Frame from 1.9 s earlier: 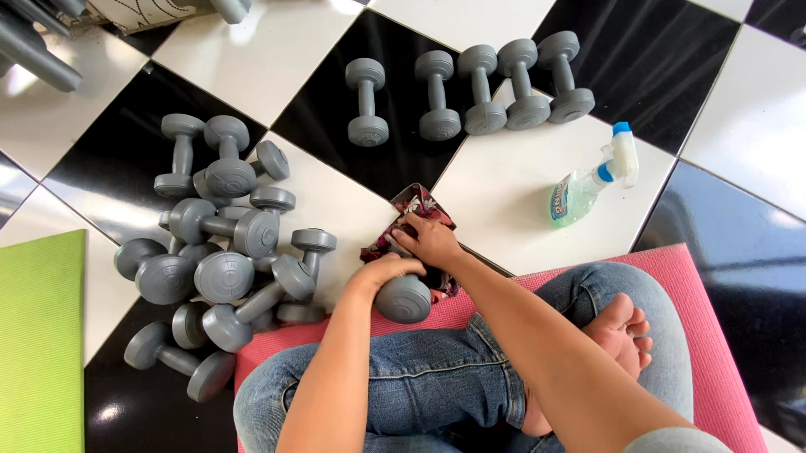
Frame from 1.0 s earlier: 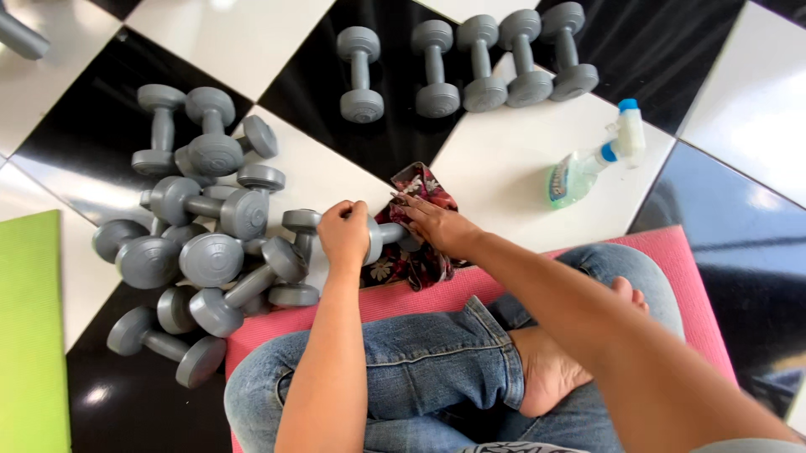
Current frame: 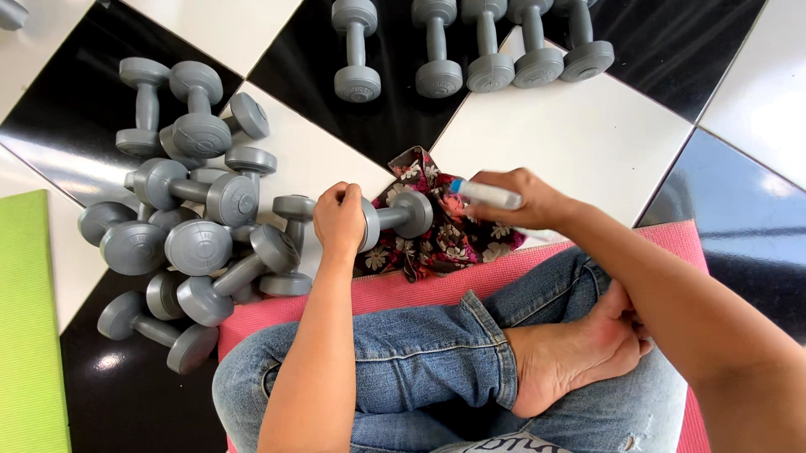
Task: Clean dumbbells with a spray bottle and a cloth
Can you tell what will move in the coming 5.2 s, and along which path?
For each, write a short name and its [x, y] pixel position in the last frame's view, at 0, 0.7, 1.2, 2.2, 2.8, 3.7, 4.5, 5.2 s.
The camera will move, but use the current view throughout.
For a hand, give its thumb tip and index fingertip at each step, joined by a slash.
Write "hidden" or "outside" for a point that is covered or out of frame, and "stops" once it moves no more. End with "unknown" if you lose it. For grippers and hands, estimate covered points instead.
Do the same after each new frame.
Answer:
gray dumbbell: [390, 219] [391, 218] [394, 215] [393, 212] [388, 219] [379, 217] [381, 215] [381, 195]
dark floral cloth: [441, 229] [441, 229] [441, 229] [444, 200] [418, 235] [401, 213] stops
spray bottle with green liquid: [510, 205] [525, 202] [582, 145] stops
left hand: [353, 195]/[357, 209] [355, 193]/[360, 209] [368, 191]/[374, 204] [369, 187]/[374, 203] [376, 188]/[377, 202] [348, 188]/[360, 201] [350, 186]/[364, 201] [393, 178]/[374, 171]
right hand: [468, 203]/[462, 187] [487, 208]/[484, 192] [577, 113]/[603, 91] [477, 147]/[472, 148] [404, 240]/[387, 196] [397, 235]/[402, 193] [412, 235]/[403, 182] [402, 241]/[413, 193]

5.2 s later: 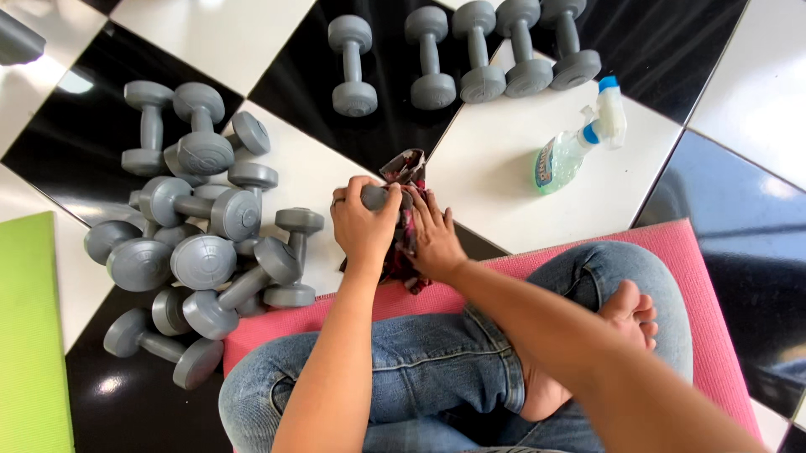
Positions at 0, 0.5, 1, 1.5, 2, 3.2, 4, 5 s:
gray dumbbell: [380, 206] [385, 210] [398, 215] [382, 211] [383, 209] [389, 209] [396, 213] [375, 199]
dark floral cloth: [405, 224] [415, 249] [414, 257] [407, 237] [414, 254] [418, 248] [418, 250] [396, 222]
left hand: [391, 189]/[373, 183] [401, 201]/[395, 196] [416, 212]/[410, 203] [383, 191]/[376, 189] [394, 198]/[389, 195] [400, 200]/[389, 201] [411, 206]/[401, 206] [382, 181]/[372, 182]
right hand: [402, 251]/[412, 203] [395, 254]/[404, 206] [392, 247]/[390, 202] [411, 262]/[410, 217] [400, 262]/[398, 208] [418, 266]/[399, 204] [402, 236]/[382, 206] [382, 255]/[390, 198]

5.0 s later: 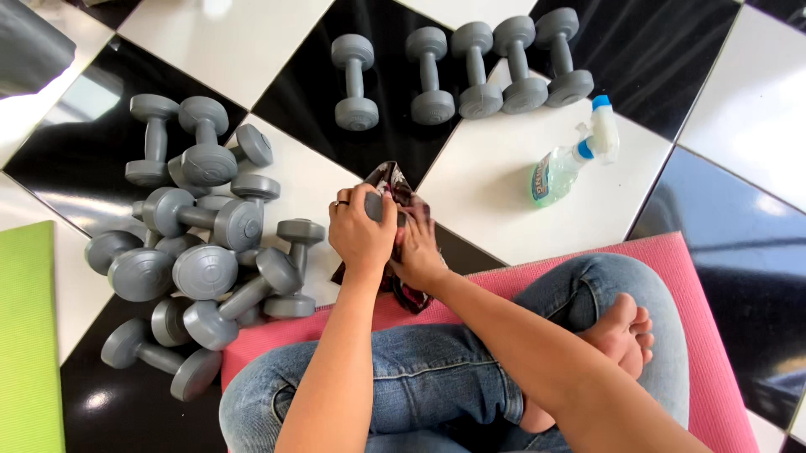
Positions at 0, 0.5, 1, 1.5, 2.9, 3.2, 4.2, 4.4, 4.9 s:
gray dumbbell: [379, 211] [377, 209] [376, 213] [377, 225] [338, 219] [338, 221] [339, 209] [350, 203] [381, 229]
dark floral cloth: [398, 234] [397, 235] [399, 236] [399, 251] [404, 220] [404, 218] [407, 192] [422, 167] [436, 163]
left hand: [386, 195]/[376, 195] [379, 191]/[365, 199] [377, 193]/[362, 202] [371, 206]/[349, 205] [294, 212]/[299, 186] [284, 219]/[292, 191] [282, 218]/[288, 191] [290, 221]/[310, 200] [320, 208]/[351, 206]
right hand: [384, 267]/[392, 210] [384, 256]/[389, 208] [385, 253]/[393, 209] [399, 201]/[403, 211] [414, 148]/[400, 173] [371, 184]/[372, 174] [454, 139]/[412, 140] [427, 217]/[444, 138] [483, 134]/[436, 171]

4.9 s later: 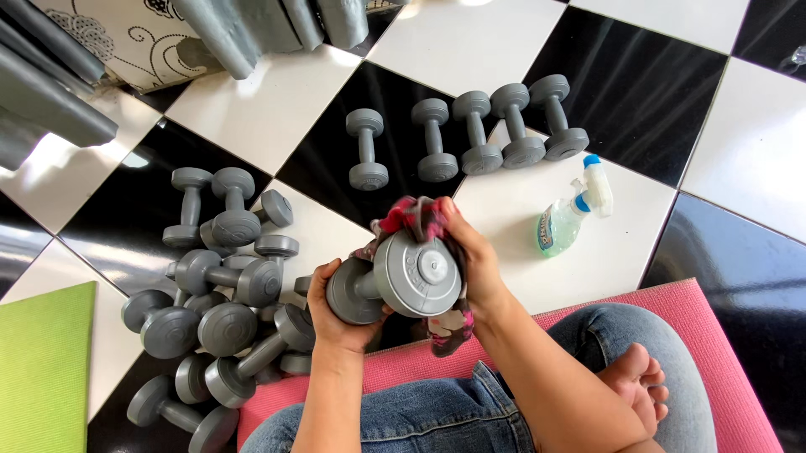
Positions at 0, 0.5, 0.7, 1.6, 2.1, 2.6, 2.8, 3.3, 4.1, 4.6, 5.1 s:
gray dumbbell: [388, 281] [373, 281] [418, 272] [401, 276] [370, 288] [366, 279] [354, 285] [378, 269] [394, 272] [401, 268] [413, 267]
dark floral cloth: [426, 224] [400, 234] [450, 237] [431, 204] [399, 261] [415, 298] [421, 302] [423, 273] [417, 260] [435, 281] [432, 277]
left hand: [331, 263]/[360, 259] [338, 266]/[370, 264] [379, 273]/[413, 272] [342, 269]/[377, 260] [309, 269]/[339, 259] [300, 290]/[311, 264] [286, 275]/[311, 260] [323, 290]/[326, 273] [335, 299]/[335, 279] [344, 278]/[376, 276] [348, 286]/[374, 272]
right hand: [466, 198]/[426, 231] [397, 298]/[380, 245] [435, 249]/[451, 223] [457, 210]/[425, 209] [395, 246]/[411, 274] [414, 212]/[399, 236] [404, 251]/[379, 239] [427, 204]/[422, 194] [460, 199]/[414, 197] [438, 233]/[417, 197] [504, 219]/[460, 188]

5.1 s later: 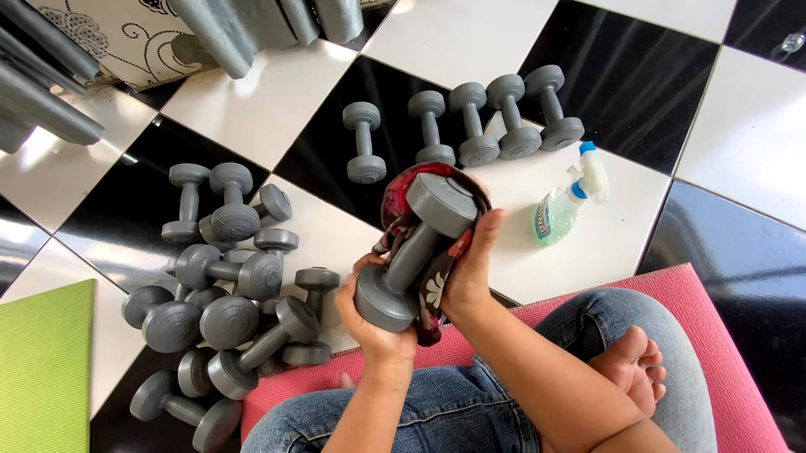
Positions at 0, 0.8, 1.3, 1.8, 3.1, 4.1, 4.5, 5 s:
gray dumbbell: [412, 255] [320, 256] [401, 242] [387, 255] stops
dark floral cloth: [431, 264] [412, 247] [422, 263] [422, 263] [422, 263] [422, 263] [422, 263] [424, 238]
spray bottle with green liquid: [563, 205] [563, 205] [563, 205] [563, 205] [500, 232] [579, 228] [568, 230] [568, 230]
left hand: [348, 274]/[373, 261] [239, 294]/[266, 268] [356, 247]/[363, 244] [374, 231]/[375, 221] [356, 232]/[355, 237] [362, 234]/[359, 237] stops
right hand: [501, 202]/[457, 174] [446, 177]/[436, 168] [409, 210]/[416, 188] [392, 271]/[373, 220] [473, 236]/[470, 222] [540, 230]/[531, 210] [529, 223]/[521, 206] [459, 183]/[459, 184]

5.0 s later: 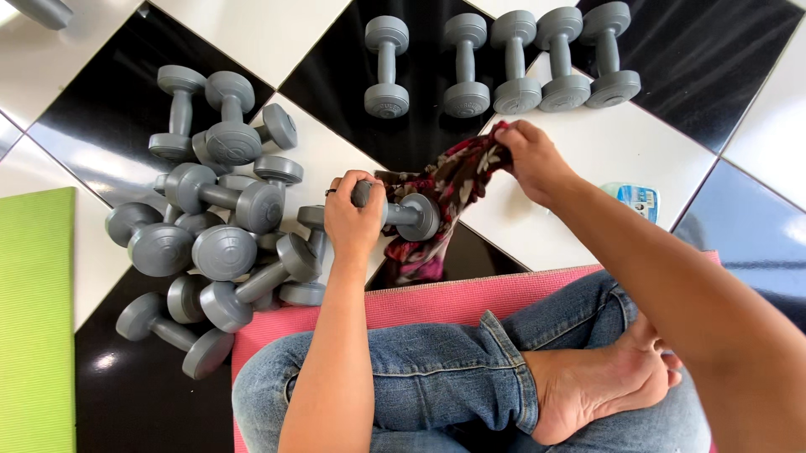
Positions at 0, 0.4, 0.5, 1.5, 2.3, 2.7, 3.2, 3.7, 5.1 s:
gray dumbbell: [398, 213] [368, 209] [364, 209] [376, 208] [377, 211] [385, 212] [380, 204] [394, 211] [386, 221]
dark floral cloth: [447, 195] [410, 202] [407, 203] [412, 228] [422, 213] [425, 212] [426, 219] [427, 235] [426, 211]
left hand: [378, 184]/[375, 188] [361, 187]/[363, 191] [359, 190]/[360, 194] [375, 194]/[374, 194] [386, 192]/[361, 189] [389, 185]/[379, 188] [392, 189]/[373, 186] [413, 219]/[389, 192] [379, 188]/[376, 200]
right hand: [489, 136]/[488, 137] [385, 246]/[382, 196] [375, 248]/[376, 197] [368, 232]/[384, 221] [395, 243]/[394, 208] [378, 253]/[391, 211] [378, 248]/[383, 195] [424, 212]/[415, 198] [429, 197]/[395, 205]

